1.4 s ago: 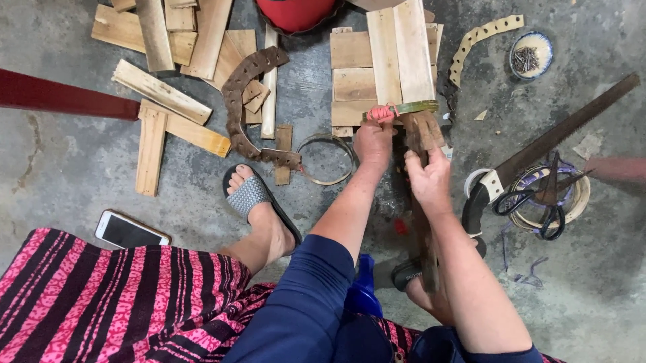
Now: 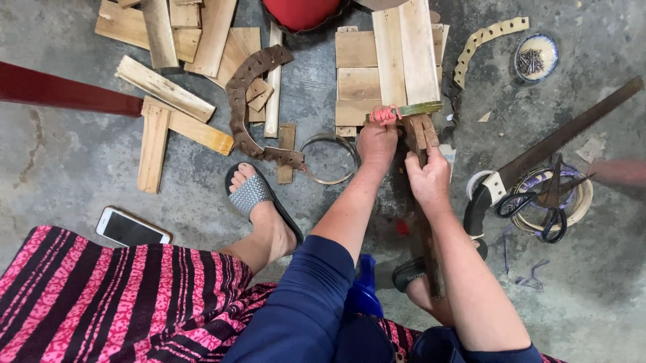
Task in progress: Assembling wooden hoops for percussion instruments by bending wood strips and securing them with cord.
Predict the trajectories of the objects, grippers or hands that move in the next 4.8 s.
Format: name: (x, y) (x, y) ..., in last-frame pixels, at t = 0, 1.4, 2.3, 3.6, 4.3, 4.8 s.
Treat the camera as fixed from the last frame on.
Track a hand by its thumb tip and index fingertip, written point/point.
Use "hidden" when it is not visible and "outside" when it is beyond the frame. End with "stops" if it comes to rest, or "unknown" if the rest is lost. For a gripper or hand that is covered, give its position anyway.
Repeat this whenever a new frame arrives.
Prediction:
wooden-handled hammer: (428, 200) (423, 196) (410, 207) (401, 215) stops
left hand: (394, 114)/(392, 128) (390, 114)/(389, 113) (375, 131)/(367, 121) (351, 98)/(361, 82) (386, 30)/(380, 26) (387, 41)/(380, 45)
right hand: (413, 156)/(421, 133) (415, 156)/(421, 140) (434, 168)/(459, 155) (426, 118)/(425, 110) (420, 120)/(421, 114) (421, 118)/(422, 111)

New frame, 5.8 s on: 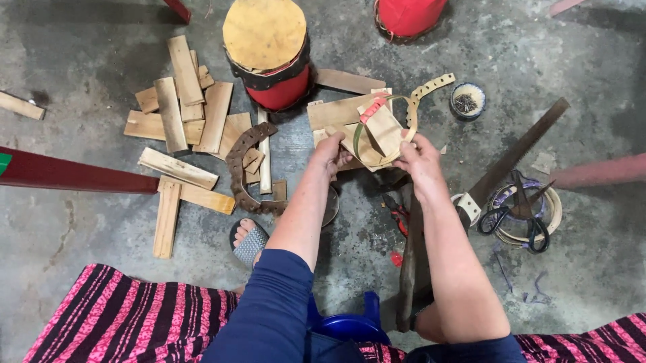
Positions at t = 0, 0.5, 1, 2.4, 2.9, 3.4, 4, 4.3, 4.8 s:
bamboo hoop with pink cord and attached wooden slats: (378, 131) (365, 124) (352, 146) (315, 187) (344, 153) (335, 154) (357, 153) (354, 152) (351, 148)
left hand: (341, 135)/(342, 142) (342, 118)/(354, 119) (339, 143)/(351, 139) (328, 162)/(329, 142) (351, 166)/(321, 135) (330, 154)/(307, 129) (351, 151)/(334, 134) (332, 145)/(327, 133) (325, 137)/(323, 128)
right hand: (406, 142)/(406, 133) (398, 153)/(400, 129) (434, 245)/(453, 192) (456, 346)/(430, 308) (373, 254)/(377, 254) (363, 233)/(365, 221) (403, 201)/(405, 199) (413, 191)/(409, 196) (412, 186)/(412, 191)

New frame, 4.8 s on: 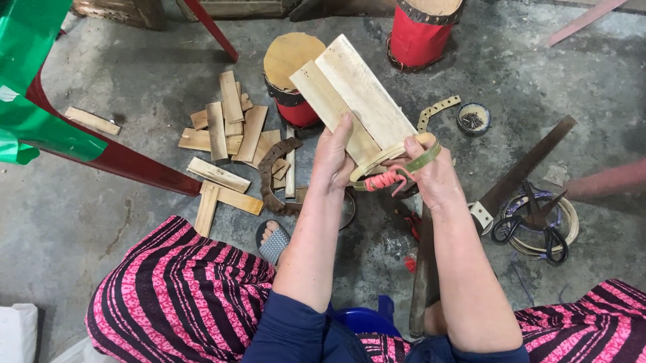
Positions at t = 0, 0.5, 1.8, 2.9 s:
bamboo hoop with pink cord and attached wooden slats: (363, 119) (366, 117) (360, 121) (353, 142)
left hand: (345, 114)/(345, 113) (353, 123)/(347, 113) (350, 126)/(347, 119) (331, 120)/(328, 120)
right hand: (407, 138)/(409, 147) (412, 131)/(406, 141) (383, 149)/(380, 153) (373, 159)/(374, 161)

